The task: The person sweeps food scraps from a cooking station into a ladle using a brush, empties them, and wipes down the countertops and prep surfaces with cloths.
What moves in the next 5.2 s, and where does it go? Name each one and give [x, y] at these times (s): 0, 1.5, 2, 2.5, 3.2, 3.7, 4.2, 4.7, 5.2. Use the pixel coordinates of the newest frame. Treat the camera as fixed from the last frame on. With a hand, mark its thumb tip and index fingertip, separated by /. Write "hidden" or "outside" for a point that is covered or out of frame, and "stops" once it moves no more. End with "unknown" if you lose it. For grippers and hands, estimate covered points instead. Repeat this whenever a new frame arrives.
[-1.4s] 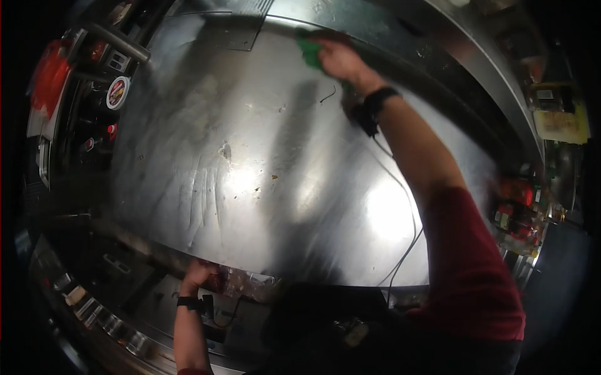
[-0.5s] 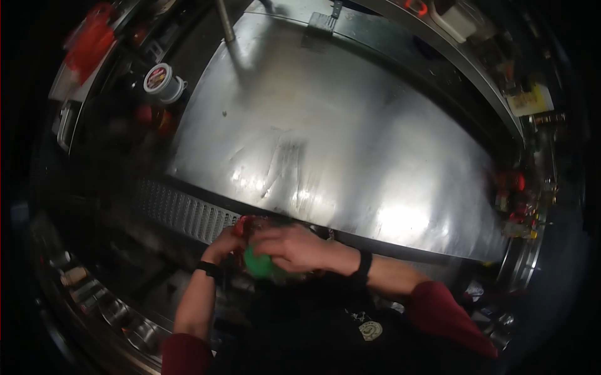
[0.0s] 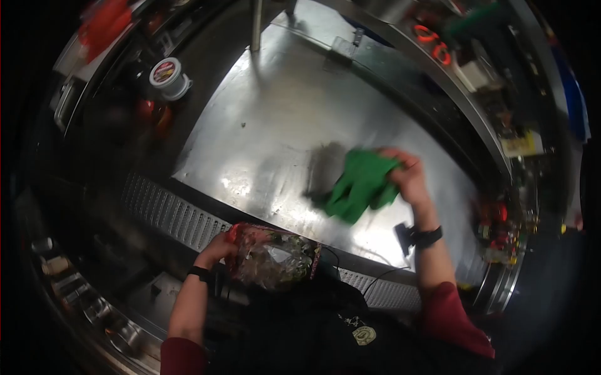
green cloth: [362, 184] [279, 260] [282, 140] [277, 93] [308, 89] [308, 89] [294, 36] [310, 113] [262, 204]
red plastic basket of scraps: [273, 257] [261, 249] [265, 255] [244, 256] [236, 255] [235, 253] [238, 258] [244, 258] [252, 256]
grooved cleaver with dark handle: [345, 49] [345, 49] [345, 49] [345, 49] [354, 48] [398, 72] stops
left hand: [237, 250]/[241, 243] [242, 249]/[243, 243] [231, 253]/[233, 247] [218, 259]/[219, 250] [218, 255]/[218, 244] [219, 256]/[219, 246] [220, 258]/[219, 247] [223, 255]/[225, 244] [226, 254]/[227, 249]
right hand: [384, 175]/[374, 157] [307, 244]/[293, 246] [294, 145]/[282, 131] [288, 75]/[278, 70] [351, 53]/[351, 53] [365, 64]/[364, 60] [299, 40]/[298, 33] [316, 99]/[310, 92] [281, 211]/[267, 200]

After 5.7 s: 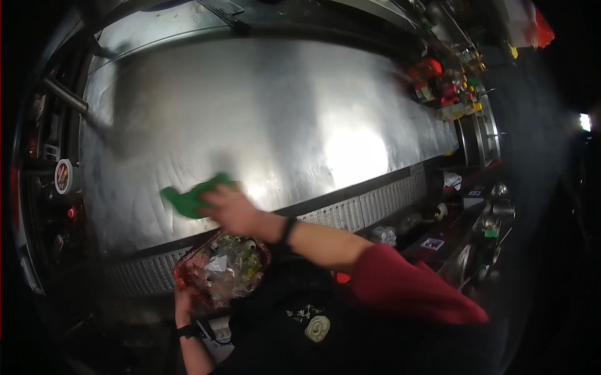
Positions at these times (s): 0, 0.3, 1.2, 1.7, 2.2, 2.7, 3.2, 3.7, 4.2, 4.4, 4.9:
green cloth: [195, 197] [409, 164] [224, 204] [380, 148] [347, 154] [344, 141] [244, 185] [135, 232] [114, 161] [117, 232] hidden
red plastic basket of scraps: [224, 268] [223, 271] [195, 311] [158, 311] [202, 225] [243, 192] [138, 303] [84, 329] [46, 274] [41, 254] [38, 255]
left hand: [195, 289]/[193, 278] [196, 295]/[193, 284] [213, 351]/[205, 340] [182, 365]/[165, 349] [199, 302]/[183, 275] [237, 259]/[221, 236] [159, 343]/[148, 333] [103, 364]/[94, 352] [52, 315]/[48, 303] unknown
right hand: [221, 216]/[208, 208] [394, 166]/[395, 164] [251, 227]/[232, 225] [383, 167]/[382, 160] [362, 158]/[360, 148] [357, 156]/[356, 138] [246, 216]/[241, 199] [125, 259]/[117, 246] [90, 177]/[89, 166] [102, 244]/[94, 234] [185, 371]/[186, 364]

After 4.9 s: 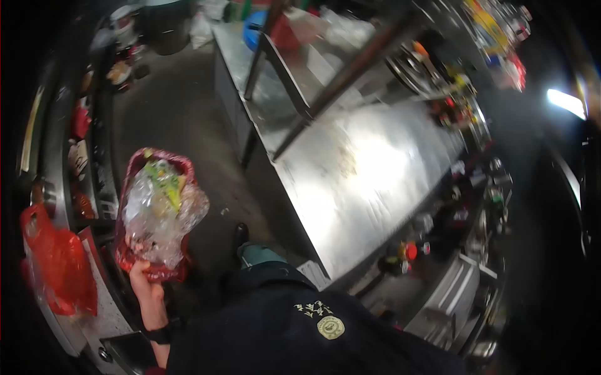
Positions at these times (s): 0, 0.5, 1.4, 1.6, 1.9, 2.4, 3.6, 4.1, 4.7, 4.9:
green cloth: hidden hidden [254, 284] [284, 277] [286, 295] [290, 230] [190, 323] [301, 268] stops
red plastic basket of scraps: [158, 214] [159, 213] [164, 216] [169, 218] [173, 212] [177, 215] [227, 277] [222, 236] [218, 233] [217, 232]
purple cloth: hidden hidden [391, 267] [391, 267] [391, 267] [391, 267] [391, 267] [391, 267] [304, 286] [318, 273]
left hand: [145, 264]/[139, 244] [145, 264]/[142, 246] [126, 250]/[131, 226] [130, 252]/[135, 229] [125, 236]/[132, 211] [126, 231]/[134, 204] [170, 242]/[182, 240] [155, 214]/[173, 201] [155, 230]/[177, 213] [154, 230]/[176, 219]
right hand: [345, 310]/[343, 303] [307, 279]/[306, 271] [264, 302]/[268, 295] [288, 301]/[293, 294] [291, 312]/[295, 304] [277, 270]/[284, 263] [177, 347]/[179, 342] [234, 344]/[253, 345] [286, 329]/[299, 330] [291, 302]/[304, 297]

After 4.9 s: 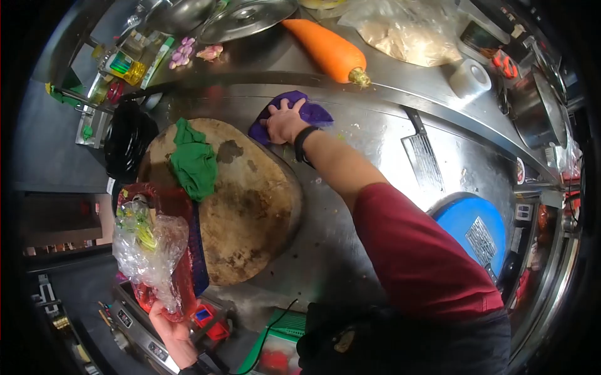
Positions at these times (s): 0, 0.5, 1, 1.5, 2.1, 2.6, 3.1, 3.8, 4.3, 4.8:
red plastic basket of scraps: [155, 249] [156, 247] [172, 293] [248, 339] [321, 322] [298, 306] [277, 306] [332, 315] [346, 321] [353, 319]
purple cloth: [291, 114] [329, 209] [343, 118] [354, 181] [320, 294] [335, 206] [275, 278] [392, 188] [372, 314] [395, 317]
left hand: [159, 299]/[165, 283] [162, 301]/[163, 281] [186, 348]/[185, 333] [228, 365]/[227, 353] [293, 319]/[296, 317] [265, 307]/[268, 302] [248, 293]/[253, 289] [301, 310]/[309, 300] [322, 318]/[328, 311] [323, 321]/[331, 312]
right hand: [275, 134]/[268, 123] [341, 213]/[323, 200] [344, 143]/[333, 124] [350, 217]/[345, 193] [323, 319]/[316, 305] [327, 234]/[325, 211] [266, 305]/[263, 297] [390, 219]/[389, 196] [378, 334]/[375, 323] [400, 335]/[399, 326]

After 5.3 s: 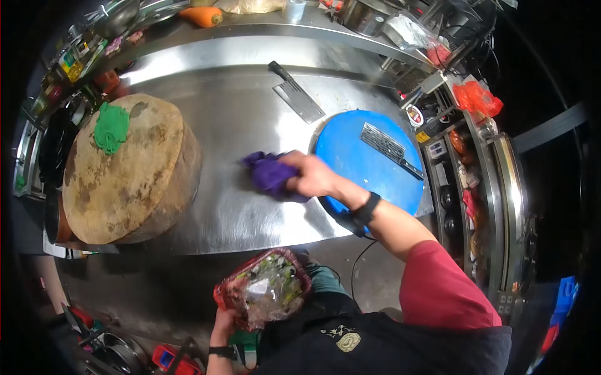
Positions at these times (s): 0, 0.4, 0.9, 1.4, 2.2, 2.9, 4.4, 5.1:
green cloth: [111, 128] [111, 128] [111, 128] [111, 128] [141, 127] [390, 101] [294, 124] [273, 184]
red plastic basket of scraps: [264, 287] [261, 298] [272, 295] [263, 300] [267, 297] [271, 296] [277, 285] [290, 278]
purple cloth: [273, 175] [257, 190] [257, 190] [257, 190] [257, 190] [257, 190] [232, 190] [222, 198]
grooved cleaver with dark handle: [296, 95] [291, 98] [276, 103] [83, 174] [100, 184] stops
left hand: [240, 314]/[238, 300] [251, 329]/[240, 313] [266, 330]/[253, 317] [259, 330]/[251, 321] [253, 326]/[246, 315] [256, 305]/[252, 296] [256, 309]/[253, 298] [270, 297]/[265, 286]
right hand: [288, 183]/[280, 162] [287, 75]/[295, 76] [258, 94]/[255, 83] [127, 200]/[118, 205] [161, 146]/[156, 136] [367, 111]/[368, 111] [248, 209]/[236, 193] [272, 204]/[258, 185]

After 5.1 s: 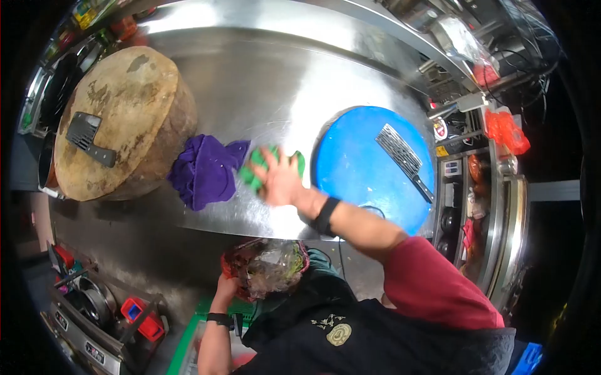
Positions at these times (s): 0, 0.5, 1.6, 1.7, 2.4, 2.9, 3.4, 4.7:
green cloth: [268, 168] [316, 89] [347, 219] [360, 249] [402, 221] [426, 165] [371, 245] [394, 103]
red plastic basket of scraps: [266, 267] [279, 266] [299, 277] [298, 273] [304, 264] [324, 267] [350, 267] [317, 271]
round blue cutting board: [374, 172] [374, 172] [374, 172] [374, 172] [351, 164] [309, 130] stops
patterned cleaver with riveted handle: [403, 157] [403, 157] [403, 157] [403, 157] [382, 143] [335, 112] stops
left hand: [240, 282]/[238, 269] [253, 265]/[253, 254] [270, 283]/[274, 268] [271, 283]/[275, 269] [275, 278]/[277, 265] [298, 280]/[297, 268] [326, 270]/[328, 258] [293, 277]/[290, 263]
right hand: [262, 189]/[251, 165] [318, 95]/[318, 81] [327, 245]/[324, 237] [347, 273]/[344, 265] [406, 226]/[401, 215] [433, 165]/[429, 152] [383, 253]/[380, 238] [401, 104]/[402, 95]

